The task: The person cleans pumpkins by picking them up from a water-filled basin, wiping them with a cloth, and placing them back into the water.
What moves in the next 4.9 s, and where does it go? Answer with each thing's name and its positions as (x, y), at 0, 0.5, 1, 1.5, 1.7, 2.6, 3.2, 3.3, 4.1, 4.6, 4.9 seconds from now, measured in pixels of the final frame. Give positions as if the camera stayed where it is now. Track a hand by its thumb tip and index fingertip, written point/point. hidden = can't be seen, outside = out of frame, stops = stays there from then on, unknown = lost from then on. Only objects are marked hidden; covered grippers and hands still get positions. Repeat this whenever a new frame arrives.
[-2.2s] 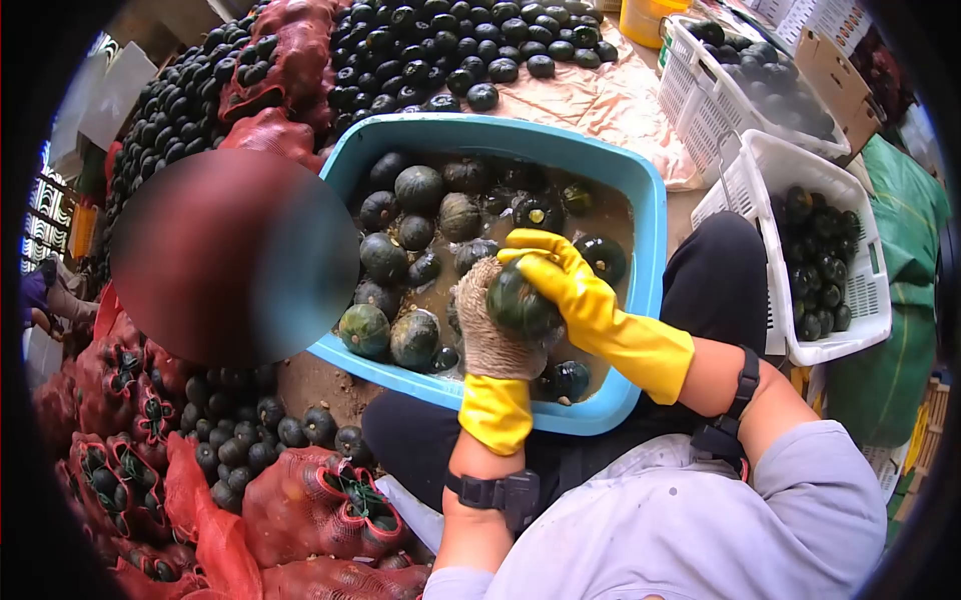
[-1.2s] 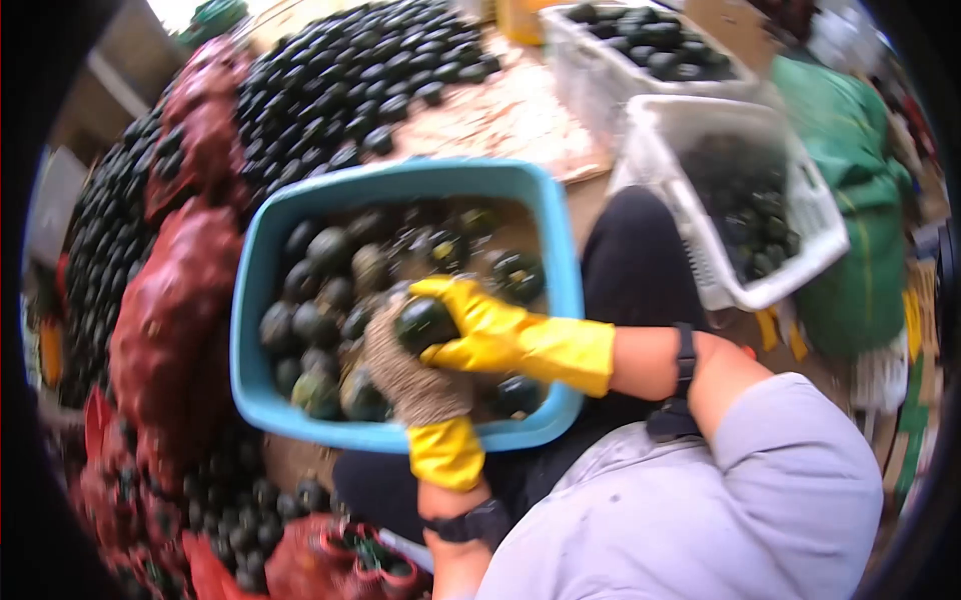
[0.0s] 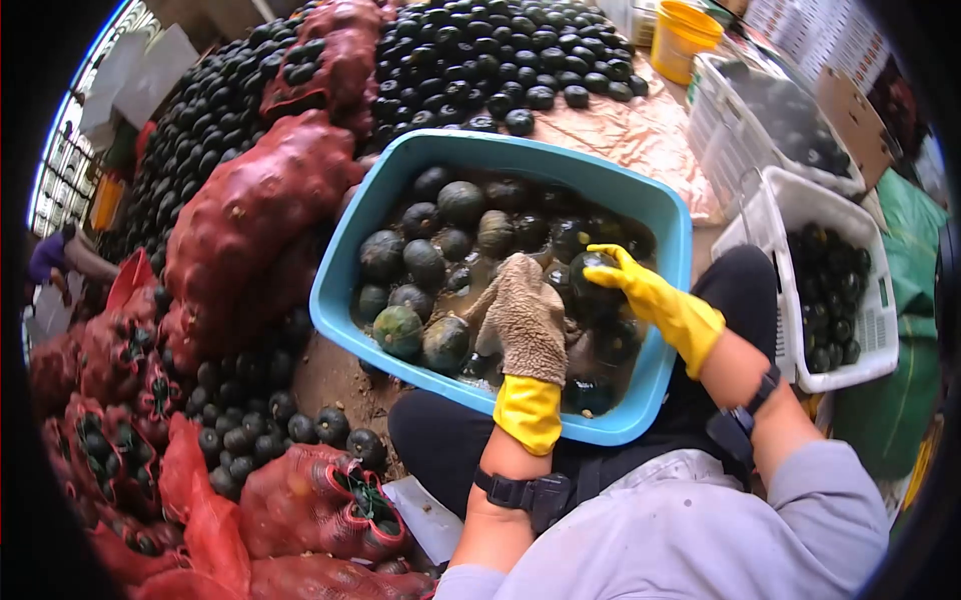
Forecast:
brown fuzzy cloth: (522, 318) (535, 331) (533, 328) (509, 340) (518, 340) (496, 342) (400, 353) (405, 352) (545, 328) (522, 328) (517, 323)
dark green pumpkin: (596, 283) (581, 310) (587, 320) (570, 305) (568, 312) (577, 335) hidden hidden hidden hidden hidden
dark green pumpkin: hidden hidden hidden hidden hidden hidden hidden hidden (572, 257) (553, 268) (553, 286)
left hand: (540, 284)/(529, 263) (594, 304)/(551, 253) (593, 318)/(584, 268) (584, 304)/(558, 267) (571, 306)/(549, 272) (558, 324)/(519, 292) (387, 297)/(399, 305) (386, 297)/(400, 306) (582, 298)/(535, 255) (567, 301)/(526, 254) (566, 305)/(529, 248)
right hand: (584, 274)/(586, 255) (569, 309)/(580, 257) (568, 321)/(566, 279) (580, 310)/(572, 265) (569, 326)/(569, 264) (583, 329)/(562, 301) (511, 339)/(481, 318) (504, 339)/(480, 323) (559, 267)/(564, 231) (549, 290)/(558, 233) (557, 272)/(540, 254)

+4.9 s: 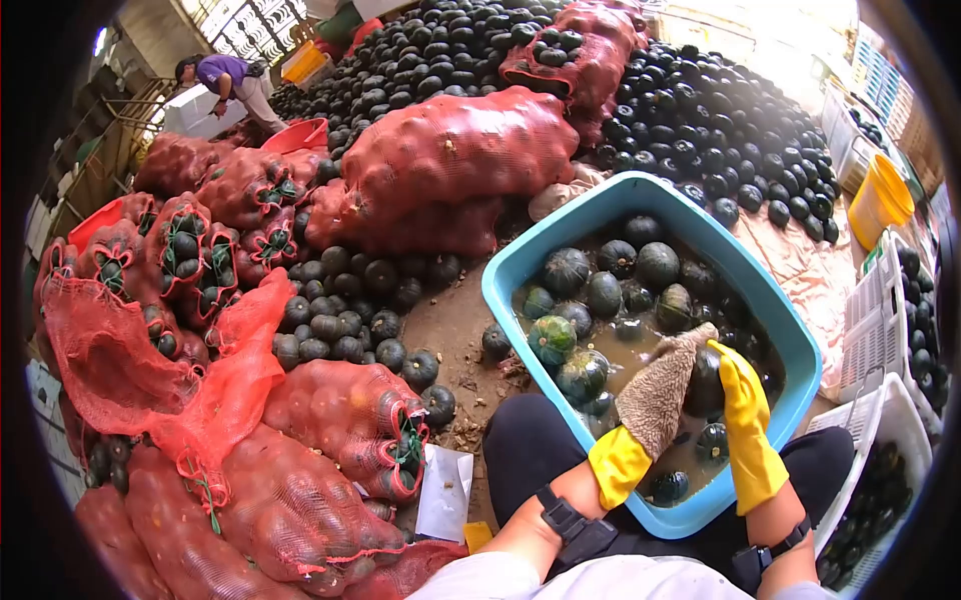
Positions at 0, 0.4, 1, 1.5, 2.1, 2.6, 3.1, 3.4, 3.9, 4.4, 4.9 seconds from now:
brown fuzzy cloth: (659, 393) (668, 410) (651, 388) (657, 399) (656, 395) (586, 363) (604, 367) (632, 373) (674, 389) (679, 415) (659, 405)
dark green pumpkin: (703, 381) (709, 372) (691, 399) (696, 375) (707, 431) hidden hidden hidden hidden hidden hidden
dark green pumpkin: hidden hidden hidden hidden hidden (677, 425) (675, 405) (736, 401) (707, 406) (729, 401) (709, 389)
left hand: (701, 402)/(706, 339) (721, 405)/(708, 351) (705, 409)/(701, 361) (721, 390)/(708, 348) (698, 391)/(693, 372) (597, 320)/(604, 319) (608, 318)/(624, 317) (644, 325)/(668, 325) (711, 369)/(720, 358) (722, 388)/(739, 378) (706, 400)/(708, 364)
right hand: (714, 372)/(707, 349) (710, 379)/(726, 342) (688, 405)/(697, 363) (697, 379)/(720, 342) (750, 402)/(701, 398) (694, 372)/(687, 349) (661, 408)/(674, 379) (764, 373)/(731, 360) (673, 399)/(693, 369) (691, 387)/(711, 359) (698, 390)/(703, 363)

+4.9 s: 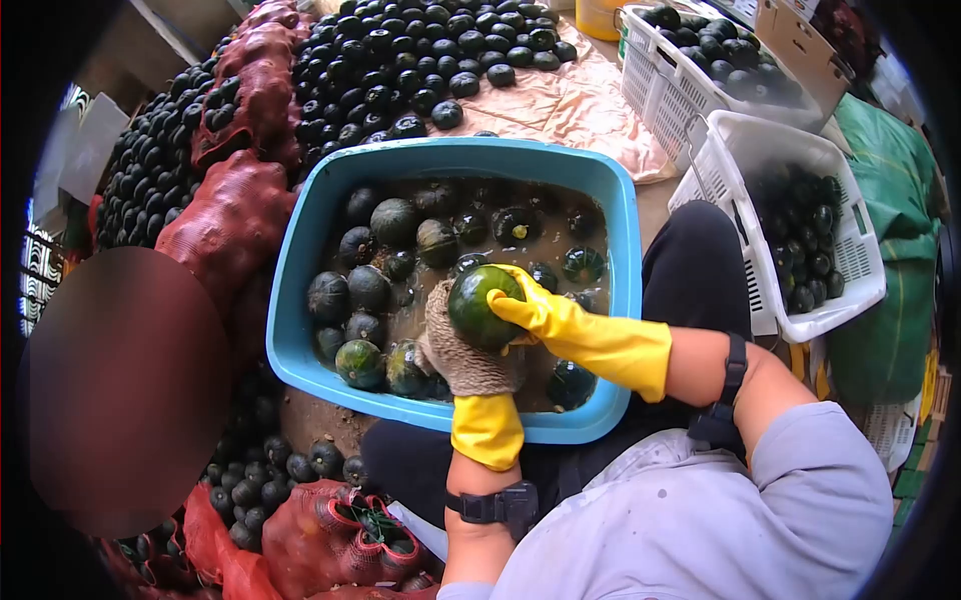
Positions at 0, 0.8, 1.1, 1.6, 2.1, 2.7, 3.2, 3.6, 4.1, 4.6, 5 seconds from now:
brown fuzzy cloth: (466, 352) (444, 349) (437, 348) (438, 342) (457, 336) (470, 335) (463, 345) (442, 352) (453, 355) (428, 356) (438, 351)
dark green pumpkin: (486, 306) (674, 164) hidden hidden hidden hidden hidden hidden hidden hidden hidden
dark green pumpkin: (583, 265) (583, 265) (553, 268) (519, 272) (492, 298) (496, 286) (502, 302) (499, 318) (488, 306) hidden hidden
dark green pumpkin: hidden hidden hidden hidden hidden hidden hidden hidden hidden (554, 325) (541, 310)
left hand: (508, 307)/(479, 277) (397, 306)/(425, 289) (429, 306)/(414, 287) (433, 294)/(412, 280) (506, 290)/(458, 244) (508, 287)/(472, 252) (515, 310)/(477, 282) (517, 335)/(475, 280) (470, 300)/(466, 288) (384, 313)/(406, 303) (393, 315)/(416, 292)
right hand: (485, 311)/(480, 276) (703, 158)/(673, 147) (527, 272)/(526, 236) (524, 262)/(496, 261) (477, 317)/(486, 259) (481, 317)/(484, 249) (501, 275)/(493, 247) (499, 324)/(477, 277) (489, 313)/(478, 282) (446, 117)/(430, 118) (582, 333)/(556, 324)

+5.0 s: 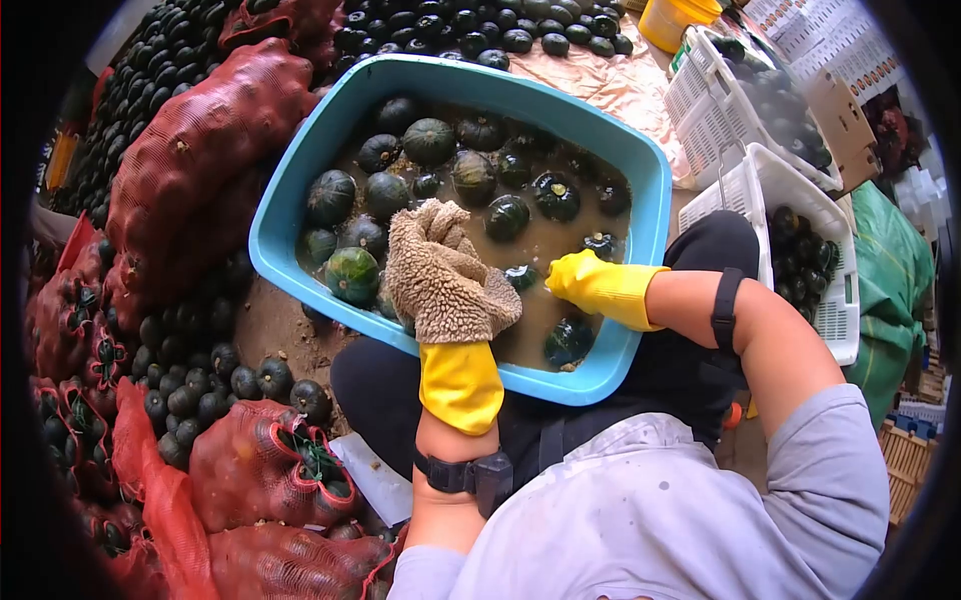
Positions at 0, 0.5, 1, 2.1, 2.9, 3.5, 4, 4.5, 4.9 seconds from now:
brown fuzzy cloth: (446, 276) (457, 269) (500, 273) (449, 268) (486, 270) (478, 269) (517, 273) (489, 265) (487, 283)
dark green pumpkin: (579, 255) (573, 227) (523, 199) (520, 249) (671, 171) hidden hidden hidden hidden
dark green pumpkin: hidden hidden hidden hidden (645, 243) (591, 216) (547, 197) (535, 240) (516, 229)
left hand: (411, 224)/(438, 210) (456, 215)/(462, 203) (534, 229)/(507, 187) (538, 259)/(517, 206) (450, 213)/(491, 207) (456, 203)/(481, 210) (543, 236)/(528, 200) (546, 226)/(524, 194) (547, 238)/(505, 206)
right hand: (583, 301)/(558, 287) (596, 172)/(537, 196) (499, 207)/(511, 177) (519, 259)/(505, 214) (671, 183)/(668, 157) (574, 263)/(575, 232) (521, 201)/(531, 182) (516, 223)/(502, 200) (528, 211)/(520, 172)

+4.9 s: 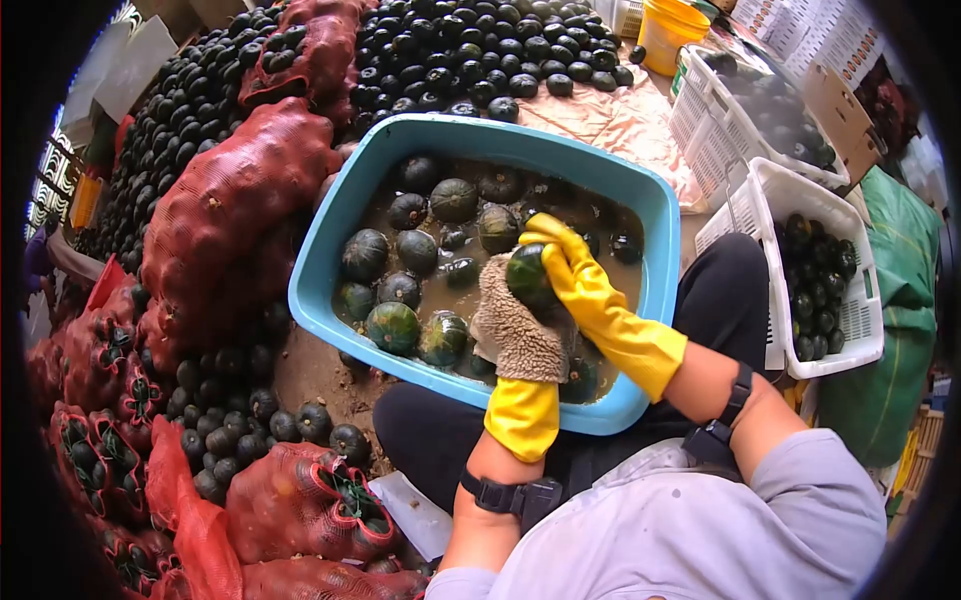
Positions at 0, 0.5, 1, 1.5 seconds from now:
brown fuzzy cloth: (514, 327) (509, 311) (533, 317) (506, 317)
dark green pumpkin: (536, 276) (541, 285) (597, 266) hidden
left hand: (565, 282)/(524, 255) (558, 286)/(532, 249) (518, 264)/(548, 264) (538, 278)/(526, 250)
right hand: (545, 259)/(535, 223) (545, 302)/(531, 251) (598, 269)/(604, 229) (571, 262)/(564, 217)

